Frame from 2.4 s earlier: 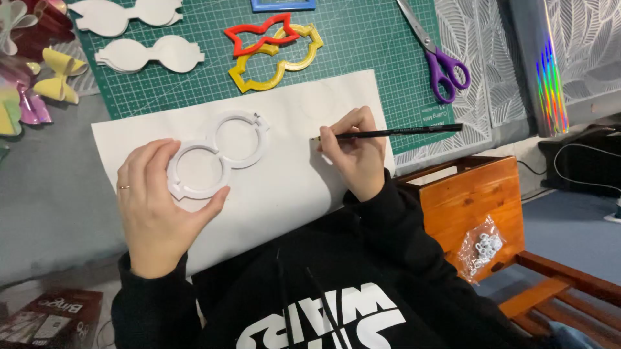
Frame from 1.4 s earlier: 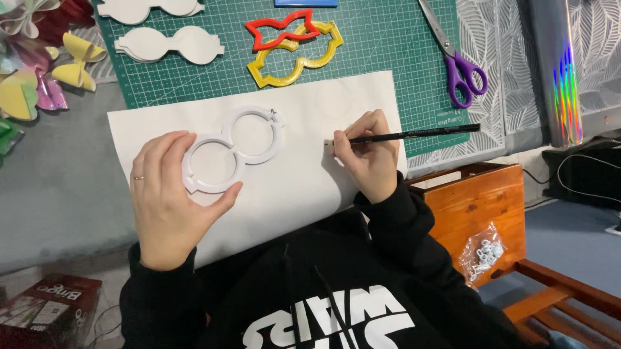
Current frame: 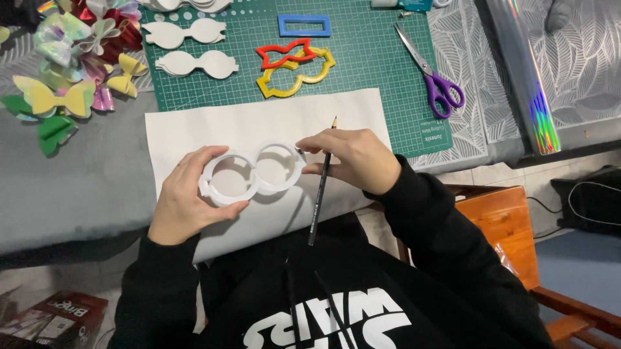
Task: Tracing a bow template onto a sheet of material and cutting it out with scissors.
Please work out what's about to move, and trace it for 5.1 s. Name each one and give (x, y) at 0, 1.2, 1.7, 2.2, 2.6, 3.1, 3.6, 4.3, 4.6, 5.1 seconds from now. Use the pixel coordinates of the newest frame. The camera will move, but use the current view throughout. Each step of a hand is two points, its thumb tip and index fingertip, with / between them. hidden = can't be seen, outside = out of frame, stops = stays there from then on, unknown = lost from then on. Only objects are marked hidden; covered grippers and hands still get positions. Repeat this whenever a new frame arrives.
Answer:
white double-ring bow template: (252, 174) (432, 53) stops
red bow template: (285, 53) (279, 58) (284, 122) (288, 118) (293, 113) stops
black pencil: (323, 181) (370, 161) (349, 152) (333, 135) (340, 132) (337, 132) (338, 129) (338, 128) (337, 127) (399, 85)
left hand: (245, 203)/(222, 150) (270, 75)/(254, 52) (273, 140)/(265, 112) (278, 135)/(268, 111) (277, 132)/(268, 108) (275, 129)/(265, 106) (273, 125)/(264, 102) (276, 126)/(266, 104) (280, 125)/(269, 104) (284, 127)/(275, 110)
right hand: (305, 173)/(301, 145) (356, 138)/(362, 118) (333, 144)/(336, 126) (315, 129)/(314, 103) (322, 125)/(320, 99) (321, 124)/(319, 100) (321, 121)/(318, 96) (322, 121)/(319, 97) (320, 121)/(318, 98) (338, 87)/(332, 82)

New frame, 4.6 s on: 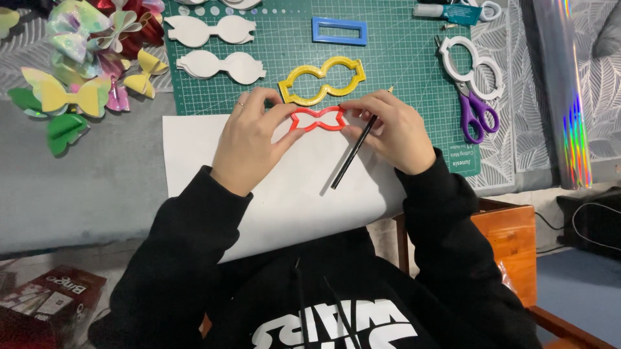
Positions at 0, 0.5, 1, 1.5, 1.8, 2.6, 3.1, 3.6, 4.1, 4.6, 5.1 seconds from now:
black pencil: (361, 140) (437, 104) (377, 92) (372, 91) (370, 102) (380, 112) (400, 90) (374, 97) (371, 99) (365, 81) (383, 73)
left hand: (301, 133)/(292, 110) (306, 134)/(298, 116) (310, 133)/(302, 116) (311, 130)/(301, 116) (309, 133)/(299, 120) (309, 133)/(297, 120) (310, 134)/(302, 117) (309, 130)/(303, 114) stops
right hand: (344, 132)/(344, 107) (370, 100)/(362, 93) (325, 106)/(341, 101) (319, 110)/(333, 104) (317, 111)/(330, 105) (326, 117)/(341, 113) (346, 103)/(361, 99) (321, 113)/(334, 109) (320, 112)/(334, 108) (318, 116)/(326, 110) (335, 107)/(345, 100)

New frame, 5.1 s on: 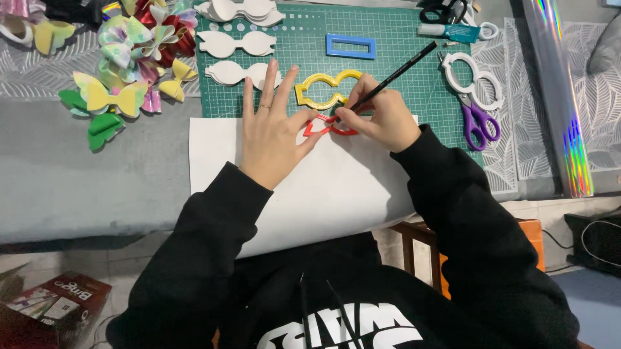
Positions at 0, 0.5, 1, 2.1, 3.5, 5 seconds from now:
red bow template: (331, 125) (330, 125) (329, 125) (328, 126) (323, 138) (320, 154)
black pencil: (385, 83) (390, 93) (388, 88) (375, 133) (366, 152) (412, 112)
left hand: (317, 138)/(312, 119) (317, 139)/(310, 122) (316, 140)/(310, 123) (318, 139)/(311, 122) (302, 156)/(293, 127) (297, 166)/(292, 141)
right hand: (340, 114)/(350, 108) (350, 125)/(364, 114) (346, 120)/(360, 108) (363, 104)/(356, 94) (347, 154)/(347, 128) (362, 119)/(370, 105)

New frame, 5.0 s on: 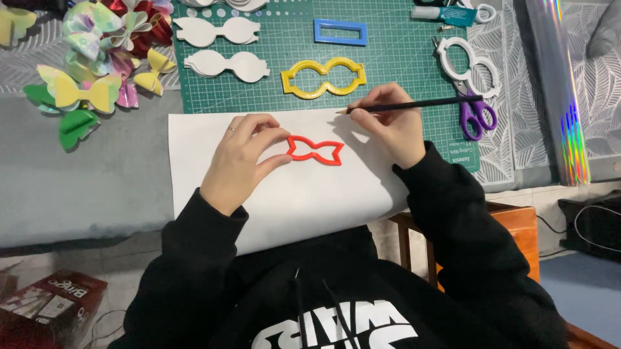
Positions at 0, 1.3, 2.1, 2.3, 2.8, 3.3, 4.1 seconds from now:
red bow template: (314, 150) (317, 150) (316, 131) stops
black pencil: (410, 105) (415, 113) (371, 149) stops
left hand: (290, 163)/(285, 137) (296, 165)/(289, 138) (297, 147)/(287, 125) stops
right hand: (358, 113)/(367, 98) (354, 119)/(369, 116) (342, 143)/(345, 117) stops

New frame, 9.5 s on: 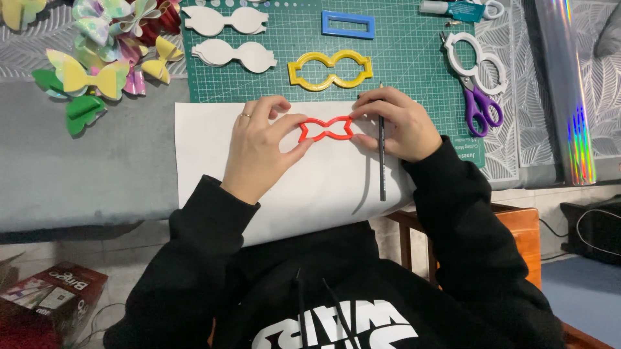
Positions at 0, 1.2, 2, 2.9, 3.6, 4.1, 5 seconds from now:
black pencil: (382, 143) (377, 101) (379, 118) (398, 111) (397, 133) (396, 128) (361, 102)
right hand: (355, 140)/(355, 115) (324, 120)/(336, 116) (326, 124)/(342, 119) (350, 118)/(367, 113) (346, 129)/(363, 126) (346, 133)/(362, 128) (312, 136)/(326, 126)

